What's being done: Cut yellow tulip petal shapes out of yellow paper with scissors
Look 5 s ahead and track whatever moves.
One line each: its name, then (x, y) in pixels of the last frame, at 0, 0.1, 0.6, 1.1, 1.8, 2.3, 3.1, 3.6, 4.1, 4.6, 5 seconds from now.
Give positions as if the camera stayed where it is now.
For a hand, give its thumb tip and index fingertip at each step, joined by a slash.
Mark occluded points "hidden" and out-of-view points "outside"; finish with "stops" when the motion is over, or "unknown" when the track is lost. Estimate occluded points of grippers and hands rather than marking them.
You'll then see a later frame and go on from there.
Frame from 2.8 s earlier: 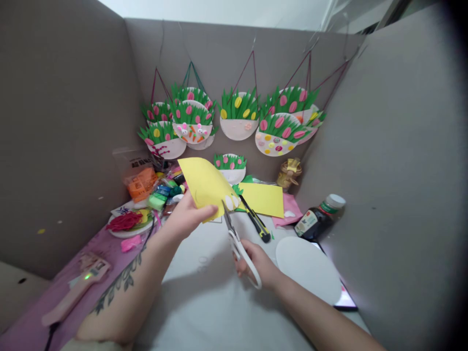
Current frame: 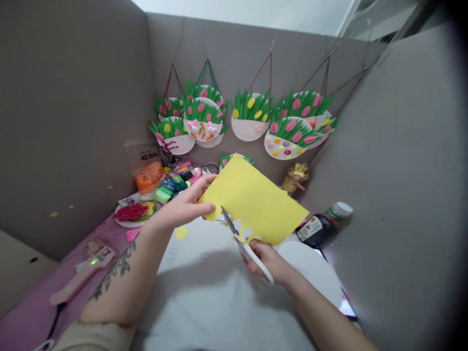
white-handled scissors: (242, 244) (242, 244) (242, 235) stops
yellow paper sheet with notched edge: (252, 199) (253, 199) (244, 187) (245, 190) (249, 193) (248, 192) (251, 193) (250, 193) (250, 195) (248, 203) (247, 208)
small yellow paper petal: (214, 212) (214, 212) hidden hidden hidden hidden hidden hidden hidden (226, 204) (225, 204)
left hand: (216, 207)/(222, 178) (216, 207)/(221, 178) (227, 198)/(223, 187) (224, 201)/(222, 188) (227, 202)/(224, 189) (227, 203)/(225, 189) (227, 203)/(226, 190) (227, 203)/(226, 190) (226, 203)/(225, 190) stops
right hand: (245, 270)/(251, 260) (245, 269)/(251, 260) (244, 261)/(241, 255) (239, 262)/(243, 255) (240, 263)/(243, 255) (241, 263)/(243, 255) stops

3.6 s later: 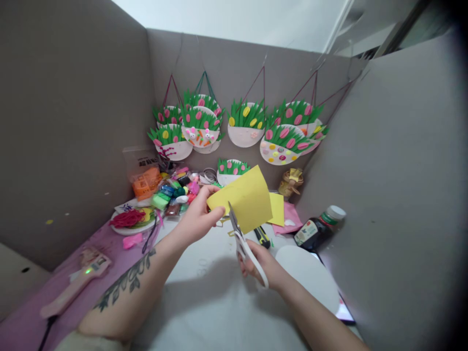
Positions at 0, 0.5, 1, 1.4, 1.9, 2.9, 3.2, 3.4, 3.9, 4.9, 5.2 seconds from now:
yellow paper sheet with notched edge: (246, 198) (246, 201) (245, 208) (243, 214) (235, 220) (242, 218) (242, 218) (240, 218) (238, 218) stops
left hand: (224, 208)/(223, 196) (223, 209)/(222, 195) (221, 208)/(221, 195) (220, 208)/(220, 194) (218, 206)/(217, 192) (225, 208)/(221, 219) (224, 208)/(220, 218) (223, 207)/(219, 218) (222, 210)/(217, 221) stops
right hand: (239, 267)/(242, 260) (239, 269)/(244, 261) (240, 269)/(244, 262) (241, 267)/(244, 262) (242, 272)/(248, 264) (243, 269)/(243, 262) (242, 269)/(245, 263) (244, 269)/(245, 263) (252, 268)/(247, 263) (259, 269)/(250, 262) (252, 266)/(247, 257)

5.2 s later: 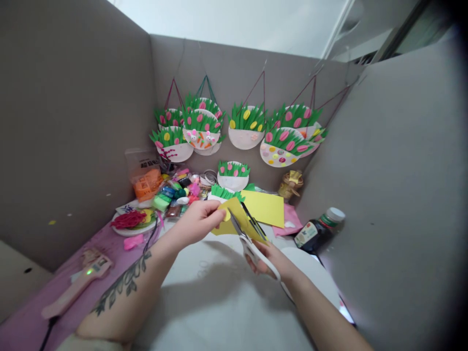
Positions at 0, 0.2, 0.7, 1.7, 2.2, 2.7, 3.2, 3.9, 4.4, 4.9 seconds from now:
yellow paper sheet with notched edge: (237, 219) (238, 220) (237, 221) (237, 222) (235, 221) (237, 220) (241, 221) (244, 227) stops
small yellow paper petal: (227, 214) (227, 215) (227, 216) (227, 214) (227, 209) (230, 210) (230, 212) (236, 225) stops
left hand: (225, 211)/(219, 225) (226, 212)/(220, 225) (225, 213)/(220, 227) (224, 211)/(218, 225) (226, 207)/(219, 219) (227, 207)/(223, 219) (228, 209)/(220, 220) (236, 221)/(224, 231) stops
right hand: (253, 267)/(248, 258) (249, 264)/(244, 255) (254, 267)/(246, 260) (259, 264)/(246, 261) (261, 260)/(236, 263) (268, 250)/(236, 254) (245, 265)/(236, 243) (252, 260)/(243, 255) (250, 261)/(243, 258) (248, 262)/(245, 258)

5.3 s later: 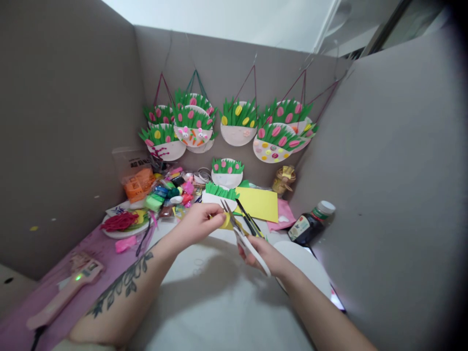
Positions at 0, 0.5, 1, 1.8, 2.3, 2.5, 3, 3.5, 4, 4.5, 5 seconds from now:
white-handled scissors: (241, 236) (242, 236) (241, 236) (246, 225) (246, 225) (243, 225) (239, 233) stops
yellow paper sheet with notched edge: (233, 222) (227, 226) (225, 227) (219, 232) stops
small yellow paper petal: (225, 220) (224, 217) (223, 214) (221, 207) (222, 208) (218, 205) (222, 205) (226, 210) stops
left hand: (223, 216)/(217, 226) (222, 214)/(216, 224) (222, 210)/(217, 221) (220, 206)/(219, 208) (224, 207)/(221, 198) (223, 204)/(223, 200) (226, 206)/(222, 207) (231, 210)/(224, 212) (231, 211)/(225, 212) (229, 210)/(224, 216) (231, 211)/(225, 218)
right hand: (248, 259)/(242, 256) (242, 261)/(243, 256) (248, 259)/(245, 258) (240, 238)/(239, 238) (240, 243)/(239, 240) (238, 246)/(238, 242) (237, 255)/(236, 248) (237, 258)/(236, 255) stops

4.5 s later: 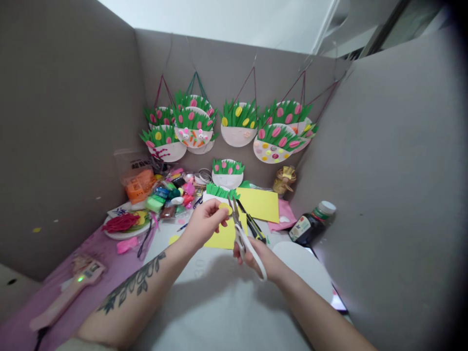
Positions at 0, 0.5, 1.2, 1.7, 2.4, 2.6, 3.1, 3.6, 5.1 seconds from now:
left hand: (230, 211)/(225, 217) (232, 211)/(226, 218) (234, 211)/(228, 219) (234, 211)/(227, 219) (234, 212)/(227, 219) (232, 212)/(226, 219) (230, 211)/(226, 219) (227, 212)/(224, 221) (222, 216)/(219, 222)
right hand: (238, 258)/(237, 255) (236, 257)/(238, 255) (237, 254)/(238, 255) (236, 255)/(238, 254) (235, 256)/(238, 255) (236, 257)/(240, 255) (237, 256)/(241, 257) (241, 255)/(243, 257) (246, 264)/(248, 263)

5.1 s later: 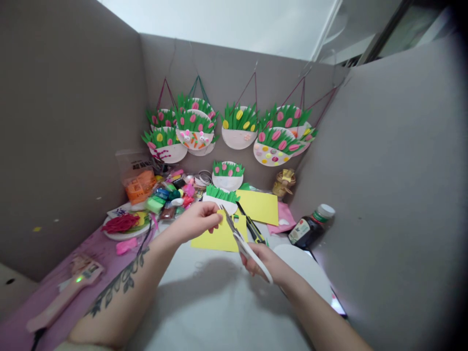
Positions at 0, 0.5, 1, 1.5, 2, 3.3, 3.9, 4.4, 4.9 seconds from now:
white-handled scissors: (240, 240) (240, 241) (240, 242) (243, 228) (247, 221) (252, 223) (246, 228) (256, 227) (266, 228)
yellow paper sheet with notched edge: (220, 235) (220, 235) (220, 235) (220, 235) (220, 235) (220, 235) (220, 235) (222, 232) (221, 225)
small yellow paper petal: (221, 215) (218, 216) (214, 217) (216, 204) hidden (174, 228) (175, 243) hidden hidden
left hand: (221, 218)/(219, 224) (222, 215)/(217, 223) (219, 214)/(213, 220) (222, 207)/(223, 201) (233, 215)/(229, 211) (180, 230)/(175, 232) (170, 243)/(162, 256) (202, 230)/(200, 219) (202, 224)/(202, 211)
right hand: (245, 267)/(247, 266) (244, 268)/(248, 266) (248, 269)/(248, 266) (243, 255)/(245, 253) (240, 234)/(242, 238) (243, 234)/(243, 239) (239, 241)/(240, 247) (251, 232)/(245, 239) (254, 234)/(252, 235)

